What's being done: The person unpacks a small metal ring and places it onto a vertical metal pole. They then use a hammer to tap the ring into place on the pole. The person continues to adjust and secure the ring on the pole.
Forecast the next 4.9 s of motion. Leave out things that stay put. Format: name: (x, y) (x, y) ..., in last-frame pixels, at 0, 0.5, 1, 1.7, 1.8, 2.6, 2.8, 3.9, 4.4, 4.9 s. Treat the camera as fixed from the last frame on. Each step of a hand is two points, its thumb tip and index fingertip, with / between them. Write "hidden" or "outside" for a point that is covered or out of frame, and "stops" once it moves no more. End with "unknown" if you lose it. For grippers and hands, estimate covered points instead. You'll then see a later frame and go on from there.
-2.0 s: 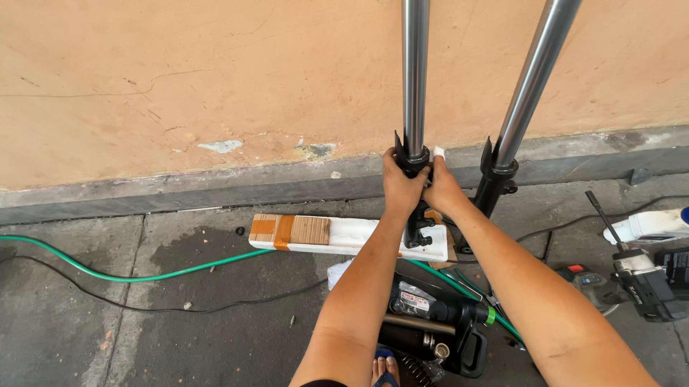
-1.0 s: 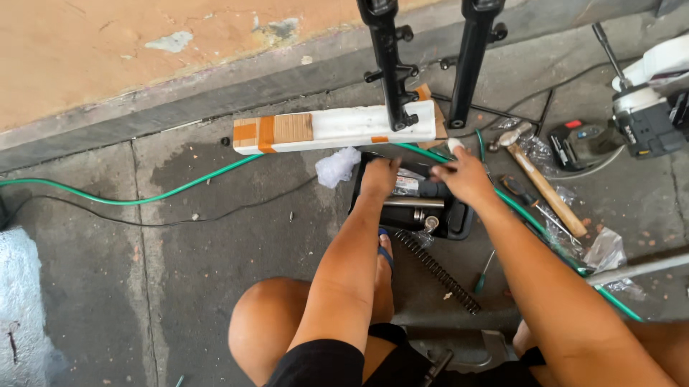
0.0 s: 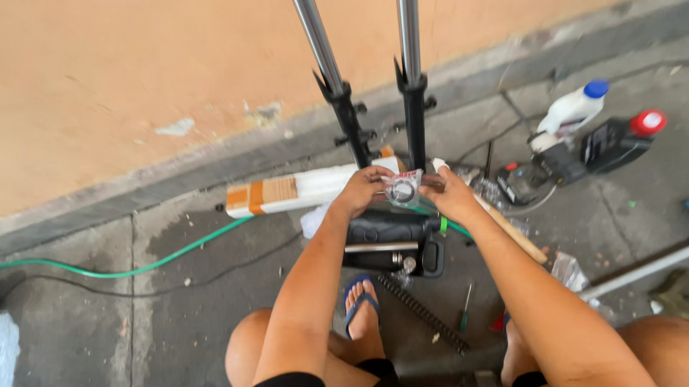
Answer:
small plastic packet with red label: (402, 188) (451, 119) (475, 149) (472, 132) (474, 128) (478, 128) (485, 134) (497, 140) (480, 144) (489, 147)
black fork seal ring: (403, 191) (447, 123) (470, 152) hidden hidden hidden hidden hidden hidden hidden
left hand: (389, 187)/(394, 175) (447, 114)/(433, 91) (477, 134)/(464, 121) (478, 131)/(460, 111) (482, 131)/(462, 112) (487, 132)/(476, 118) (484, 144)/(483, 125) (479, 139)/(490, 137) (456, 140)/(470, 138) (469, 155)/(474, 153)
right hand: (418, 190)/(429, 181) (470, 128)/(497, 92) (488, 112)/(518, 99) (487, 119)/(525, 88) (490, 119)/(527, 90) (487, 129)/(512, 108) (497, 119)/(523, 107) (510, 127)/(537, 96) (497, 147)/(514, 111) (491, 149)/(510, 115)

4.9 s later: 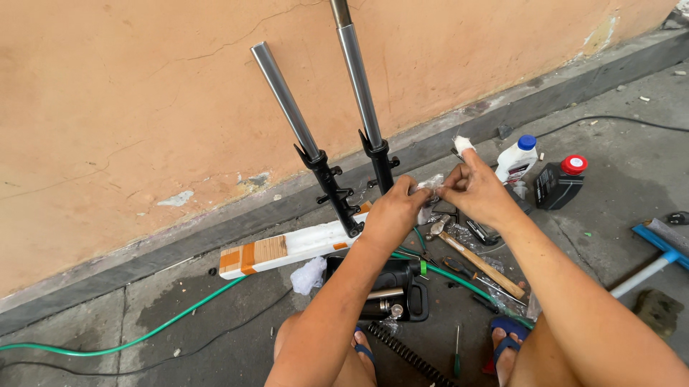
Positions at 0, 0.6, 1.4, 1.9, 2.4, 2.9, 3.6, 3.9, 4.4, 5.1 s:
small plastic packet with red label: (431, 190) (445, 213) (459, 191) (456, 205) (455, 218) (450, 204) (465, 199) (467, 205) (499, 165) (459, 183)
left hand: (421, 199)/(425, 197) (437, 239)/(435, 235) (439, 195)/(450, 186) (444, 197)/(444, 202) (461, 228)/(436, 225) (424, 191)/(412, 177) (437, 202)/(442, 200) (446, 207)/(448, 207) (491, 263)/(470, 261) (446, 192)/(444, 181)
right hand: (441, 193)/(451, 166) (452, 192)/(454, 182) (456, 184)/(477, 162) (456, 195)/(457, 185) (452, 192)/(455, 175) (452, 192)/(463, 167) (449, 195)/(469, 173) (450, 185)/(464, 173) (504, 143)/(519, 136) (460, 168)/(471, 159)

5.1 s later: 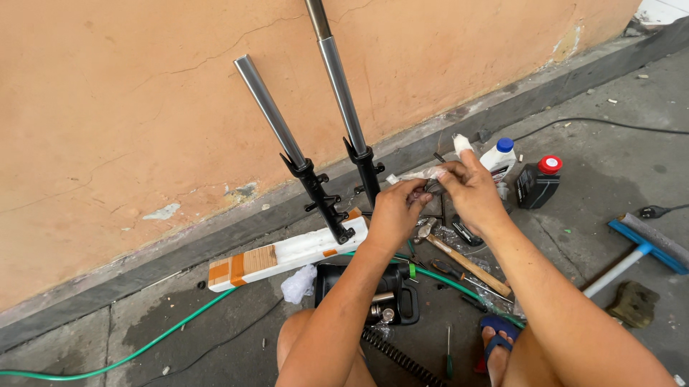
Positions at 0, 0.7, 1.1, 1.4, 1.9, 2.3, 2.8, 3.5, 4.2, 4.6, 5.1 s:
small plastic packet with red label: (422, 177) (421, 221) (445, 303) stops
black fork seal ring: (422, 189) (405, 175) (407, 168) (423, 174) (426, 187) (426, 187) (428, 187) (432, 195) (435, 204) (432, 198) (404, 193)
left hand: (427, 194)/(425, 182) (394, 173)/(401, 174) (395, 174)/(402, 169) (418, 187)/(420, 181) (431, 208)/(422, 198) (433, 208)/(422, 200) (434, 207)/(423, 199) (436, 215)/(427, 206) (436, 226)/(429, 215) (434, 218)/(425, 205) (405, 206)/(399, 176)
right hand: (439, 170)/(449, 161) (431, 214)/(432, 184) (429, 183)/(443, 168) (431, 173)/(449, 167) (429, 175)/(435, 173) (429, 174)/(431, 173) (434, 173)/(434, 171) (436, 181)/(437, 170) (440, 190)/(438, 182) (438, 191)/(440, 183) (431, 195)/(438, 185)

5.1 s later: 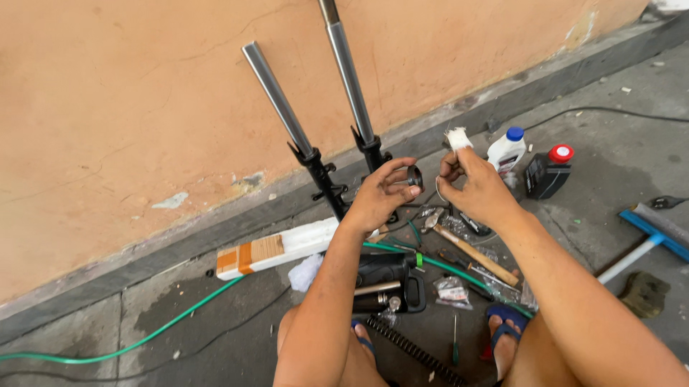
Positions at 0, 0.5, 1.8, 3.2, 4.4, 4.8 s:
black fork seal ring: (415, 178) (441, 260) (446, 308) (385, 181) (481, 192) (452, 188)
thin metal ring: (440, 189) (472, 240) (463, 290) hidden hidden hidden
left hand: (416, 191)/(409, 161) (445, 258)/(442, 245) (447, 306)/(446, 297) (371, 179)/(378, 161) (485, 263)/(487, 246) (364, 237)/(365, 235)
right hand: (442, 180)/(448, 170) (470, 248)/(472, 235) (459, 287)/(465, 283) (385, 199)/(385, 162) (487, 210)/(484, 184) (456, 204)/(457, 185)

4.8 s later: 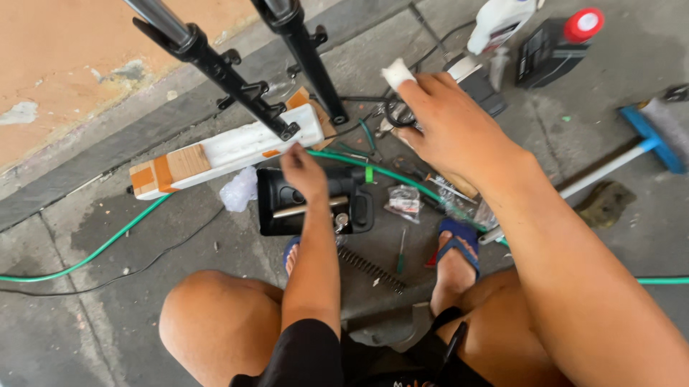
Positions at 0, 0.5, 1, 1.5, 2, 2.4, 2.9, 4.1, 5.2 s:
chrome and black fork leg with mounting lugs: (187, 44) (187, 44) (187, 44) (187, 44) (187, 44) (187, 44) (196, 84) (164, 160) (189, 167)
black fork seal ring: (399, 110) (276, 140) (268, 143) (248, 98) outside outside outside outside outside
clear plastic sheet: hidden hidden hidden (130, 21) outside outside outside outside outside
left hand: (298, 149)/(300, 146) (271, 111)/(265, 103) (271, 108)/(271, 106) (136, 76)/(140, 74) outside outside outside (91, 36)/outside (135, 55)/outside
right hand: (404, 135)/(407, 105) (287, 154)/(277, 136) (275, 156)/(271, 141) (240, 113)/(241, 62) outside outside outside outside outside

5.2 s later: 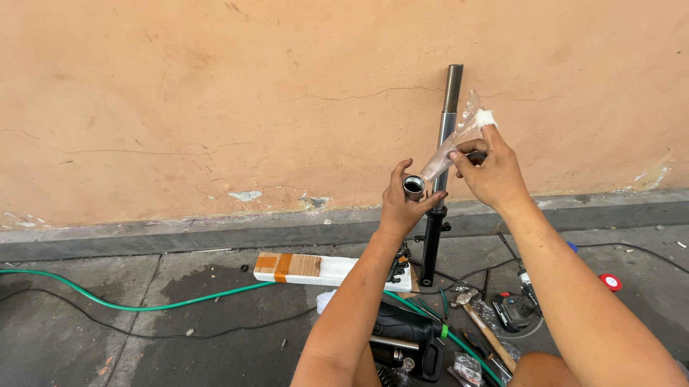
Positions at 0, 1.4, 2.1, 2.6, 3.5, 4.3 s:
chrome and black fork leg with mounting lugs: (405, 243) (431, 214) (398, 233) (380, 230) (389, 213) (398, 215)
black fork seal ring: (475, 157) (467, 161) (498, 165) (470, 162) (419, 157) (401, 169)
clear plastic sheet: (452, 142) (452, 139) (485, 151) (411, 283) (410, 259) (410, 259)
left hand: (445, 194)/(409, 161) (458, 192)/(434, 165) (425, 183)/(404, 186) (395, 225)/(380, 225) (407, 162)/(394, 163) (414, 179)/(400, 175)
right hand: (460, 156)/(470, 135) (456, 160)/(466, 143) (477, 162)/(496, 149) (420, 264)/(422, 252) (409, 175)/(427, 139) (389, 190)/(399, 151)

